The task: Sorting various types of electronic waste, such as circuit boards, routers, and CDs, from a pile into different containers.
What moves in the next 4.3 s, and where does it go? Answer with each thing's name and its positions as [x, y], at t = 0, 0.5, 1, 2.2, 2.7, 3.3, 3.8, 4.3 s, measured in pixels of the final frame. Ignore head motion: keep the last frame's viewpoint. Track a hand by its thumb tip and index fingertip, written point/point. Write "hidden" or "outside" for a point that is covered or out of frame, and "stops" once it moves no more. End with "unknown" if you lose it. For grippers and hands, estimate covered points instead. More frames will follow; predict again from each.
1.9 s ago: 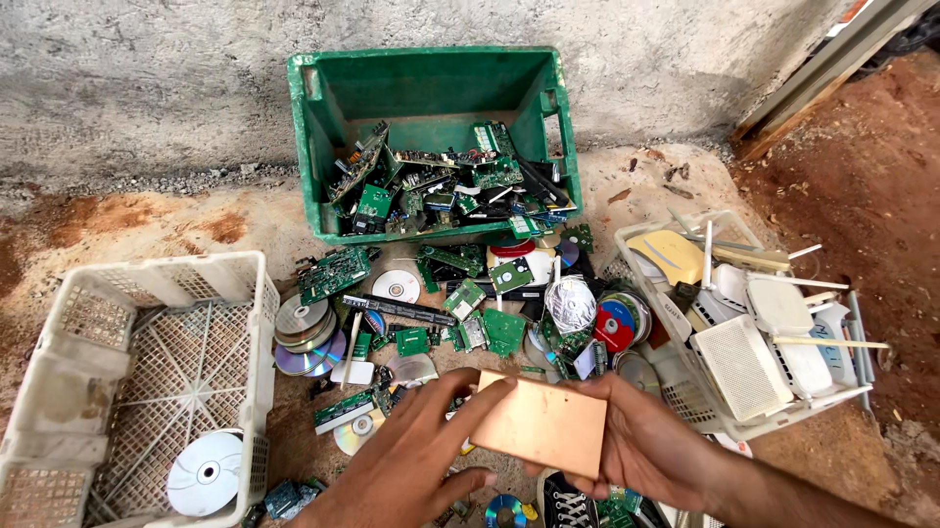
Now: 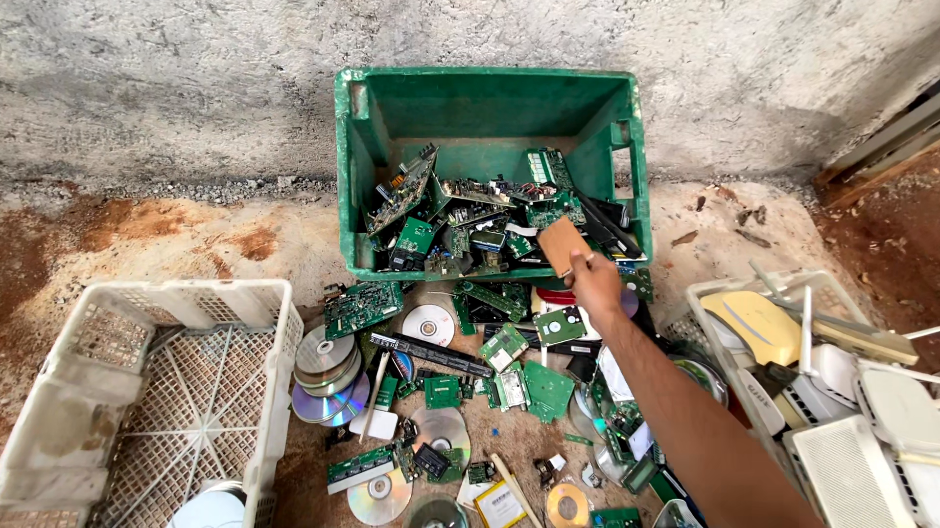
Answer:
copper-colored rectangular board: [564, 246] [538, 221] stops
long black laptop battery: [430, 353] [430, 353] [430, 353] [430, 353] [440, 366] [481, 424] outside outside
right hand: [574, 251]/[571, 269] [551, 247]/[566, 241] [569, 353]/[559, 337] [465, 387]/[467, 353] [467, 404]/[482, 379] [501, 474]/[508, 480] outside outside

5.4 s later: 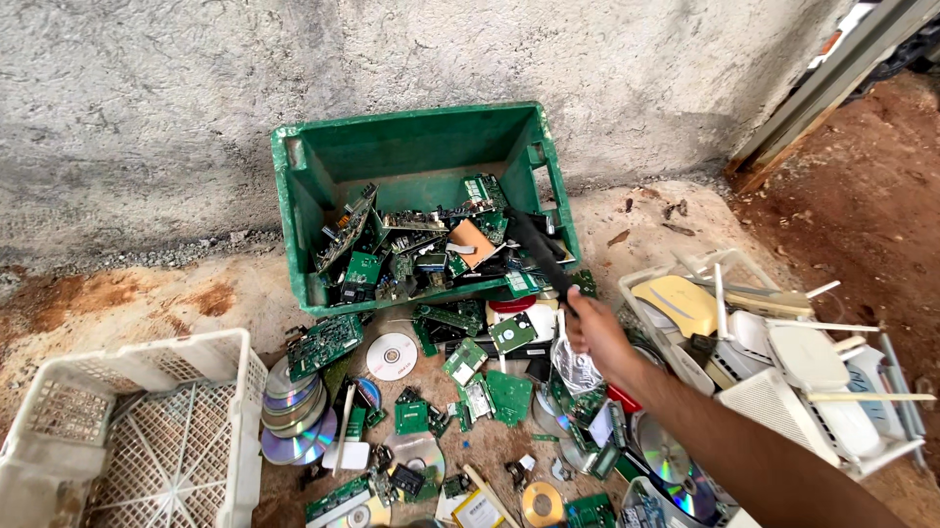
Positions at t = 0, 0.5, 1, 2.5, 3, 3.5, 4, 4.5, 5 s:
long black laptop battery: [543, 260] [534, 233] stops
Visual FoxPro CD in clear sleeve: [576, 362] [576, 362] [576, 362] [571, 358] [571, 361] [534, 384] [384, 456] outside outside
right hand: [574, 290]/[566, 314] [557, 236]/[551, 256] [556, 309]/[549, 311] [563, 382]/[600, 384] [572, 382]/[598, 384] [516, 413]/[521, 401] [376, 513]/[365, 503] [453, 515]/outside outside

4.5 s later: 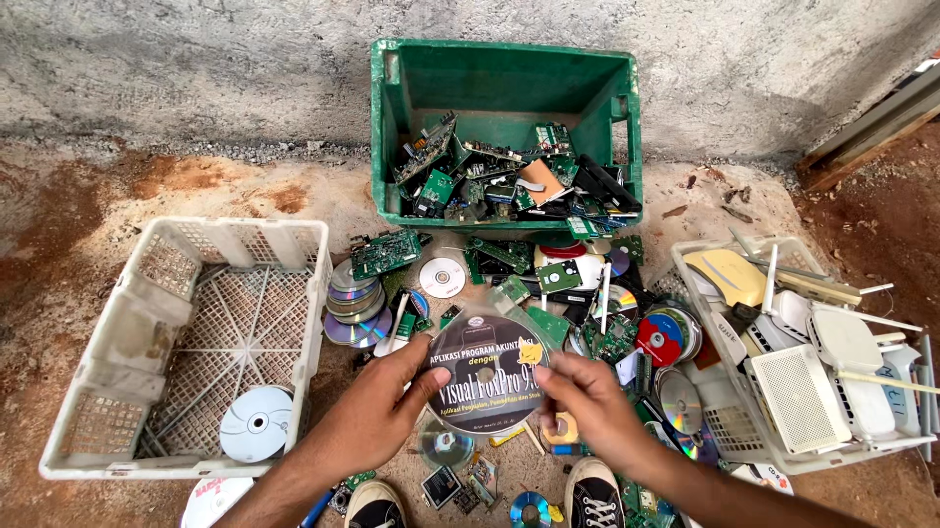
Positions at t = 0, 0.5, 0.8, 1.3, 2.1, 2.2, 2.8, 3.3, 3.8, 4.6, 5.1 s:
Visual FoxPro CD in clear sleeve: [485, 373] [534, 382] [527, 380] [413, 319] [256, 422] stops
CD with dark and orange picture label: [394, 404] [394, 404] [394, 404] [394, 404] [394, 404] [394, 404] [394, 404] [394, 407] [410, 426] [545, 395] [569, 435]
left hand: [448, 369]/[447, 369] [482, 421]/[478, 343] [494, 433]/[502, 369] [364, 330]/[380, 315] [230, 430]/[219, 397] [244, 442]/[212, 397] [254, 442]/[224, 387] [352, 425]/[351, 416] [343, 422]/[331, 429] [476, 403]/[473, 378] [525, 448]/[535, 447]
right hand: [538, 377]/[545, 400] [590, 409]/[584, 442] [581, 413]/[571, 445] [582, 420]/[557, 382] [584, 435]/[566, 389] [582, 436]/[557, 385] [489, 461]/[484, 447] [421, 432]/[400, 401] [409, 458]/[412, 437] [603, 363]/[536, 366] [632, 385]/[592, 398]

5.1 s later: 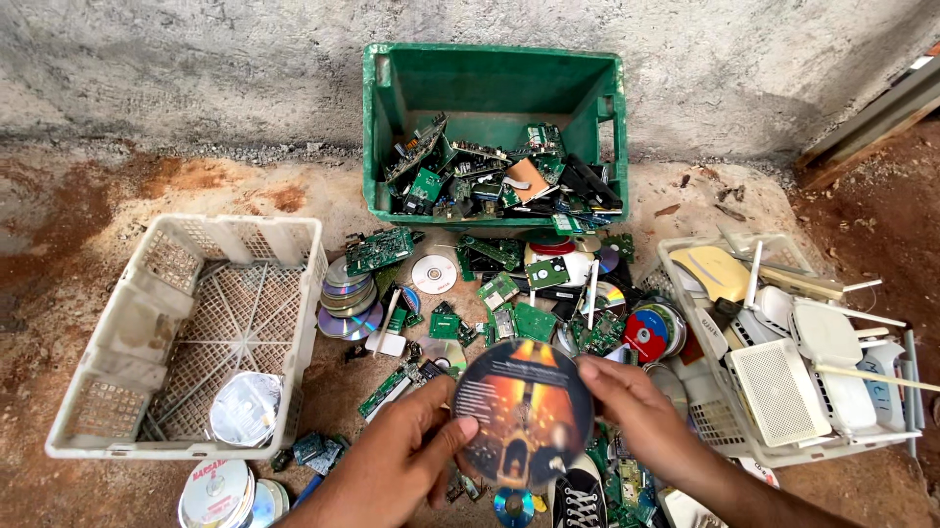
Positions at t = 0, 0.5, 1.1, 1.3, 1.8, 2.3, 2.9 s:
CD with dark and orange picture label: [521, 414] [511, 389] [509, 383] [500, 389] [463, 403] [285, 346] [238, 406]
left hand: [474, 423]/[486, 422] [468, 406]/[479, 393] [474, 421]/[471, 393] [471, 420]/[470, 386] [419, 354]/[444, 351] [266, 332]/[271, 323] [218, 392]/[220, 379]
right hand: [585, 368]/[552, 382] [566, 384]/[555, 401] [563, 379]/[552, 398] [554, 382]/[539, 398] [515, 389]/[508, 411] [522, 383]/[500, 368] [538, 376]/[520, 357]

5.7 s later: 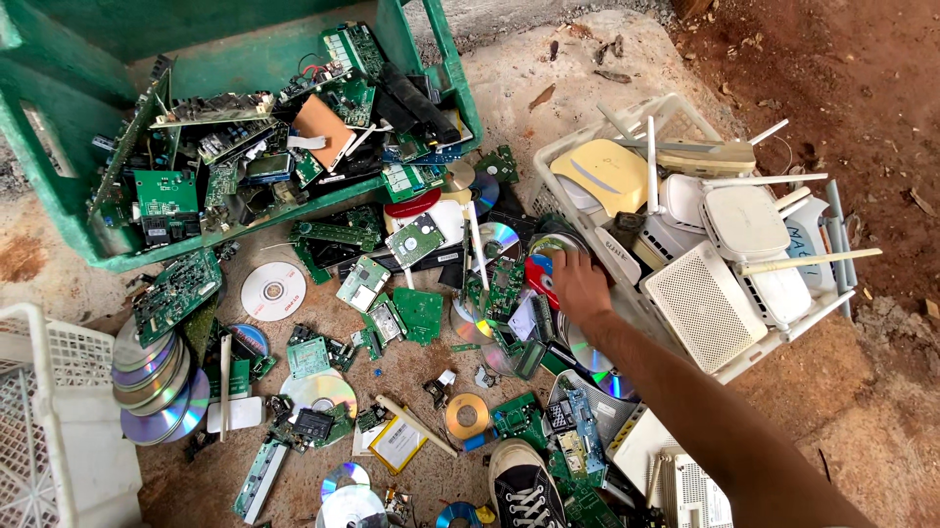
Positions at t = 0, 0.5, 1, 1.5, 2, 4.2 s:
red and blue driver CD: [546, 279] [546, 276] [430, 329] outside outside outside
right hand: [559, 279]/[563, 260] [565, 274]/[569, 272] [469, 385]/[458, 374] outside outside [449, 458]/[433, 423]

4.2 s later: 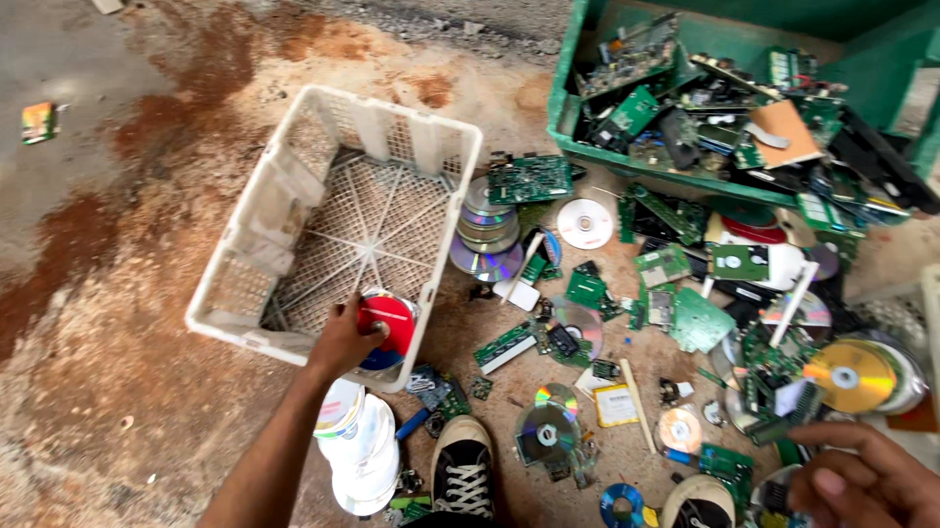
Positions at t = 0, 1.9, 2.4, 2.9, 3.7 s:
small green circuit board with blue parts: [573, 351] [573, 351] [683, 467] outside outside
right hand: [817, 477]/[793, 437] [627, 380]/[624, 389] [811, 491]/outside outside outside

